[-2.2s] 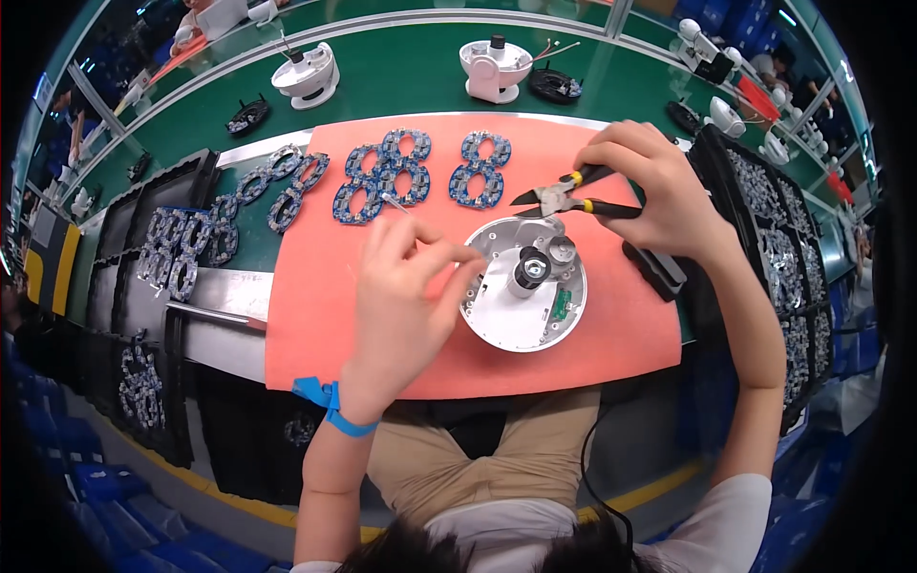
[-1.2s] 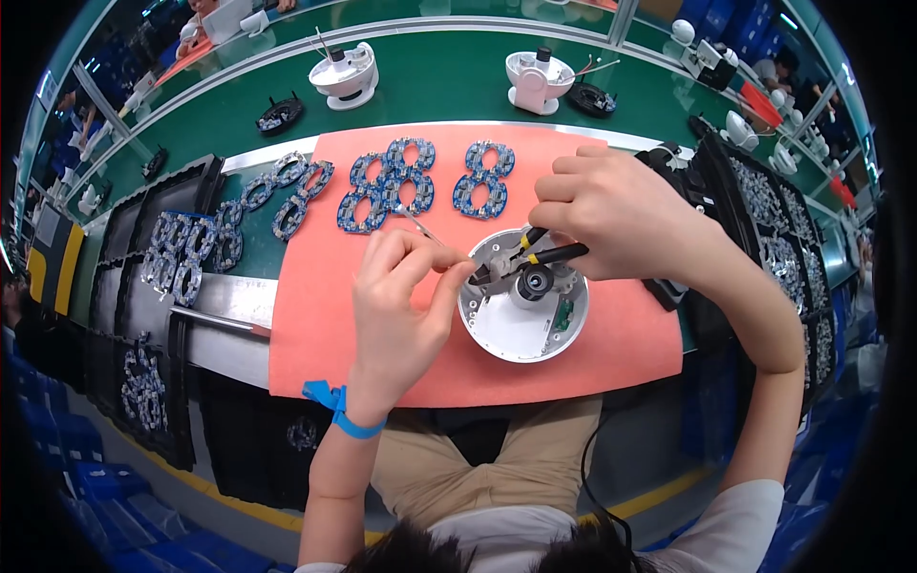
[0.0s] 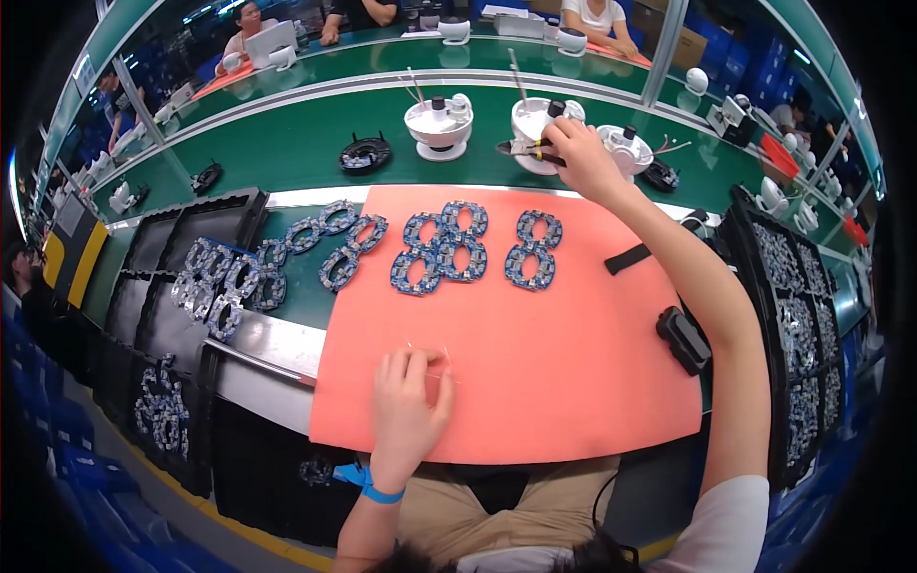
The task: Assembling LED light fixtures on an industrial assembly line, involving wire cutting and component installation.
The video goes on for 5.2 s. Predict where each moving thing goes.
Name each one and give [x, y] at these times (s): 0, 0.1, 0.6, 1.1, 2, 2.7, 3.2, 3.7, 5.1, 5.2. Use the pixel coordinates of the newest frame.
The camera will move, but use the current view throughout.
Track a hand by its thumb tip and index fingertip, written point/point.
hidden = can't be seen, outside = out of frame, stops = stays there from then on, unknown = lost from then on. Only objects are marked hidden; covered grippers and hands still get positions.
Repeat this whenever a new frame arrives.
black and yellow side cutters: [530, 148] [524, 153] [456, 147] [573, 348] [566, 304] [554, 309] [569, 301] [595, 433] [518, 288] [520, 283]
white round housing with wires: [545, 132] [534, 142] [695, 188] stops
white round housing with wires: [438, 126] [438, 126] [449, 130] [538, 261] [560, 351] stops
left hand: [441, 375]/[431, 362] [444, 376]/[435, 363] [445, 378]/[438, 368] [432, 374]/[429, 367] [498, 359]/[491, 354] [495, 346]/[492, 340] [484, 342]/[479, 332] [470, 351]/[473, 330] [399, 378]/[408, 339] [405, 370]/[411, 340]
right hand: [547, 164]/[545, 150] [540, 161]/[541, 146] [484, 149]/[475, 134] [591, 323]/[586, 305] [606, 282]/[589, 261] [591, 279]/[582, 269] [612, 279]/[606, 266] [610, 396]/[602, 380] [529, 301]/[530, 279] [527, 303]/[528, 280]

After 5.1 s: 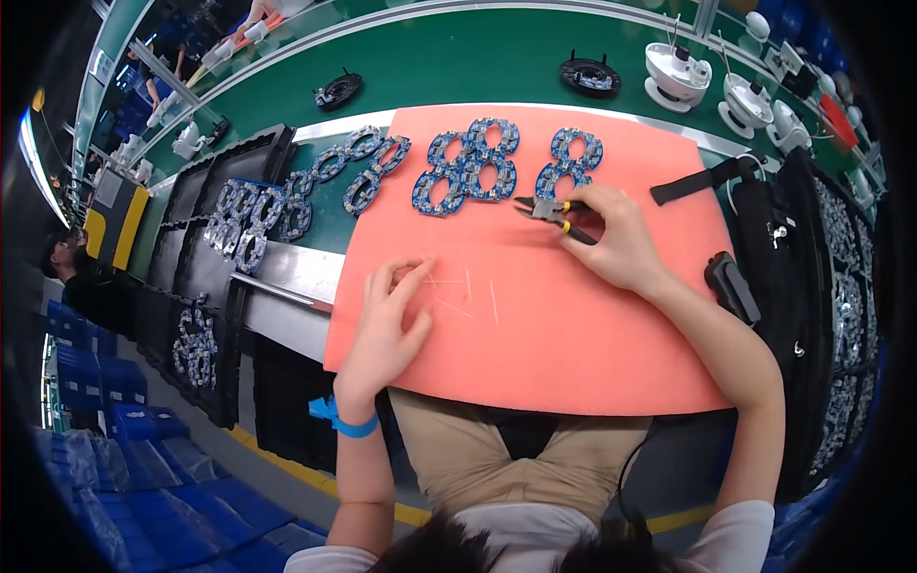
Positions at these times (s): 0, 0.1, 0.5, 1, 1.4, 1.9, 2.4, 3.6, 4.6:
black and yellow side cutters: [557, 213] [559, 208] [549, 212] [545, 214] [543, 220] [541, 217] [543, 226] stops
bunch of thin white cable tie offcuts: [464, 297] [464, 297] [459, 295] [466, 295] [472, 296] [477, 294] [494, 304] hidden hidden
left hand: [419, 305]/[430, 264] [426, 297]/[433, 265] [427, 286]/[425, 279] [440, 304]/[456, 284] [446, 300]/[460, 285] [448, 295]/[462, 285] [464, 302]/[490, 290] [469, 322]/[474, 317] [458, 305]/[457, 301]
right hand: [569, 230]/[571, 204] [567, 232]/[569, 205] [562, 235]/[567, 207] [560, 233]/[563, 211] [558, 238]/[562, 212] [557, 236]/[560, 211] [557, 240]/[558, 216] stops

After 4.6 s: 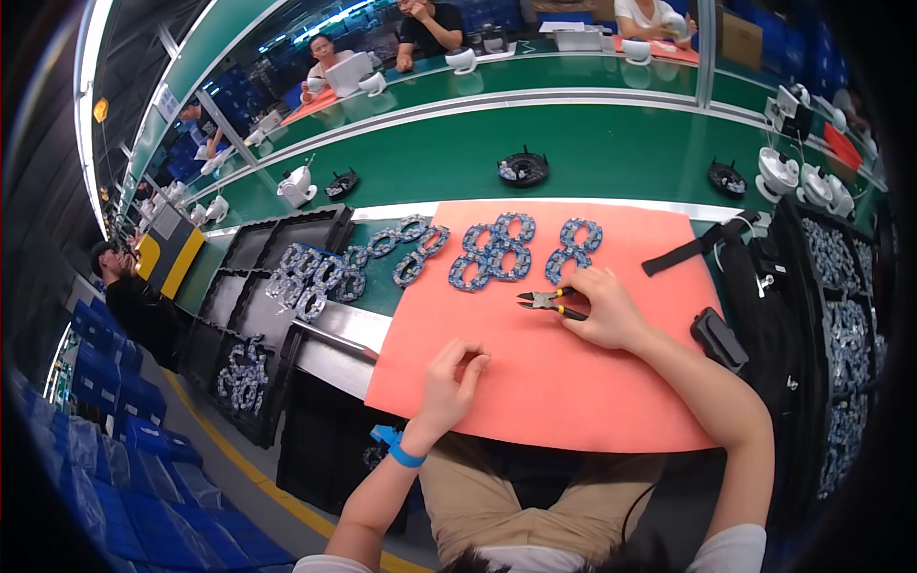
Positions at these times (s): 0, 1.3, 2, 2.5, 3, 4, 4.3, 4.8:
black and yellow side cutters: [553, 301] [535, 301] [535, 306] [535, 319] [578, 334] [599, 329] [605, 314] [560, 234]
left hand: [483, 360]/[483, 356] [581, 415]/[582, 418] [527, 407]/[534, 409] [562, 469]/[563, 480] [554, 370]/[545, 358] [569, 368]/[569, 362] [578, 394]/[575, 383] [576, 364]/[562, 354]
right hand: [566, 315]/[565, 291] [548, 320]/[552, 298] [547, 319]/[554, 300] [546, 330]/[553, 309] [547, 349]/[563, 347] [558, 340]/[584, 346] [552, 360]/[571, 313] [524, 279]/[529, 276]

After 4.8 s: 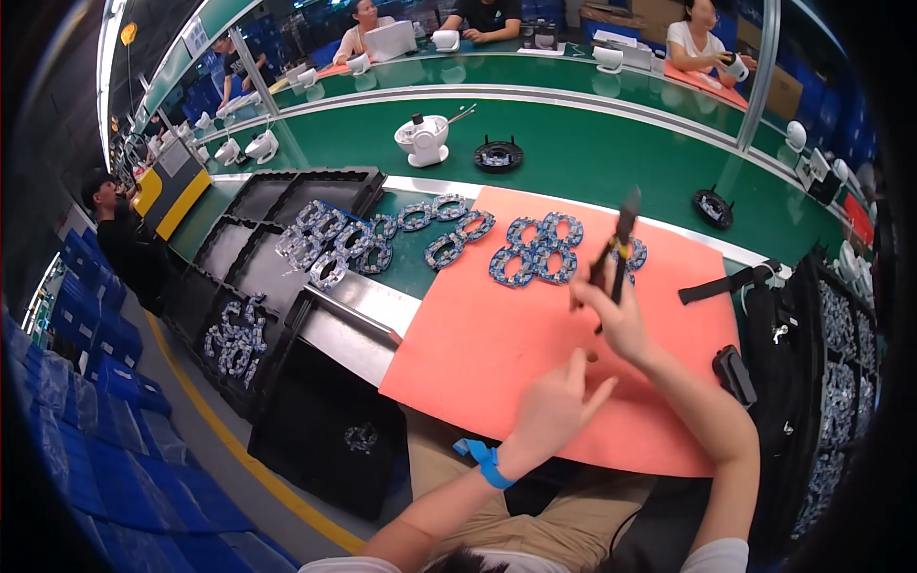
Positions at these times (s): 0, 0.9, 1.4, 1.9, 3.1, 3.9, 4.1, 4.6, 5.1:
black and yellow side cutters: [619, 246] [434, 156] [574, 342] [664, 382] [647, 323] [602, 431] [656, 353] [620, 154] [648, 278]
white round housing with wires: [423, 139] [449, 133] [524, 230] [596, 335] [590, 340] [592, 338] [623, 281] [620, 164] [640, 169]
thin white cable tie offcut: hidden hidden hidden hidden [610, 309] [563, 259] [537, 242] hidden hidden
left hand: [605, 378]/[592, 366] [617, 411]/[620, 394] [533, 410]/[546, 414] [553, 320]/[566, 294] [597, 308]/[604, 303] [574, 258]/[571, 253] [548, 242]/[546, 238] [553, 245]/[551, 239] [582, 280]/[579, 275]
right hand: [576, 286]/[579, 282] [468, 154]/[456, 138] [590, 291]/[582, 277] [675, 383]/[697, 342] [695, 339]/[703, 318] [634, 386]/[628, 379] [648, 327]/[652, 309] [620, 170]/[629, 152] [618, 291]/[620, 280]

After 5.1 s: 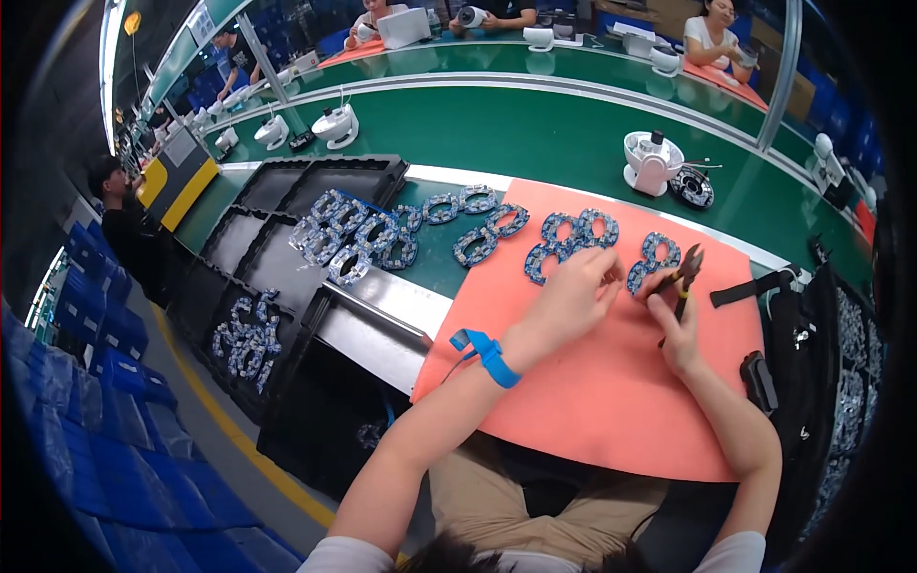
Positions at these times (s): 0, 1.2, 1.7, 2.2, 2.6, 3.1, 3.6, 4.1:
black and yellow side cutters: [682, 281] [611, 294] [614, 291] [621, 293] [629, 290] [628, 293] [626, 293] [616, 296]
thin white cable tie offcut: hidden [589, 240] [613, 255] [620, 268] [621, 269] [618, 268] [620, 268] [611, 269]
left hand: [616, 281]/[614, 276] [581, 245]/[579, 230] [595, 259]/[592, 249] [608, 275]/[610, 264] [611, 276]/[611, 259] [611, 272]/[608, 267] [607, 268]/[604, 266] [605, 271]/[601, 271]
right hand: [652, 294]/[654, 282] [605, 322]/[618, 303] [602, 314]/[619, 300] [605, 311]/[621, 301] [612, 303]/[626, 302] [614, 300]/[629, 307] [608, 309]/[626, 305] [603, 312]/[616, 300]

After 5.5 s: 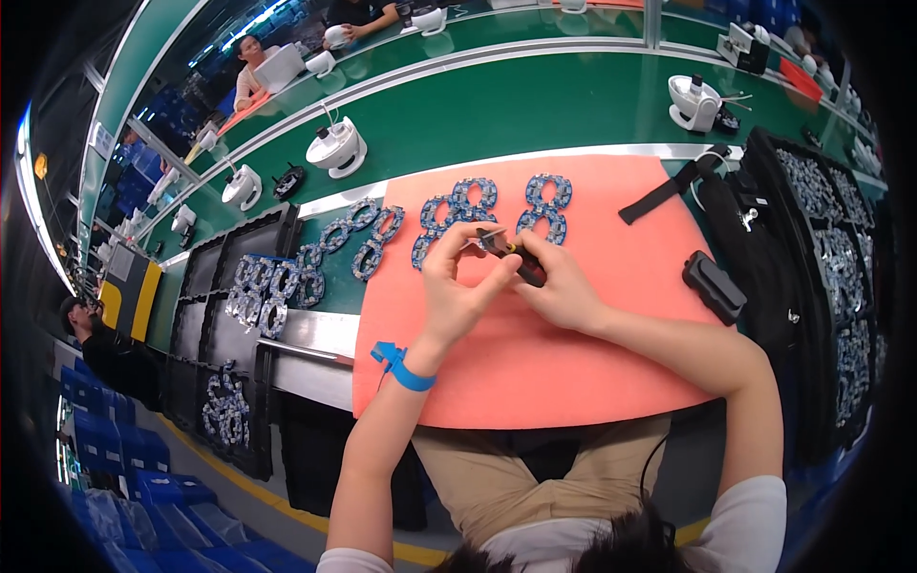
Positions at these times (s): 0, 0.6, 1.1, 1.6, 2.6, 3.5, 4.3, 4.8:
black and yellow side cutters: [507, 252] [508, 255] [507, 255] [517, 248] [514, 253] [516, 265] [514, 265] [510, 273]
thin white cable tie offcut: [493, 233] [492, 235] [489, 236] [489, 231] [480, 234] [478, 242] [474, 233] hidden
left hand: [515, 259]/[500, 231] [507, 257]/[496, 229] [503, 254]/[496, 236] [498, 249]/[488, 227] [474, 239]/[476, 229] [467, 247]/[476, 226] [464, 235]/[462, 227] [530, 485]/[526, 478]
right hand: [503, 272]/[515, 258] [501, 273]/[514, 260] [501, 273]/[513, 260] [506, 272]/[531, 267] [507, 274]/[531, 267] [505, 305]/[528, 288] [504, 301]/[528, 294] [509, 311]/[534, 296]

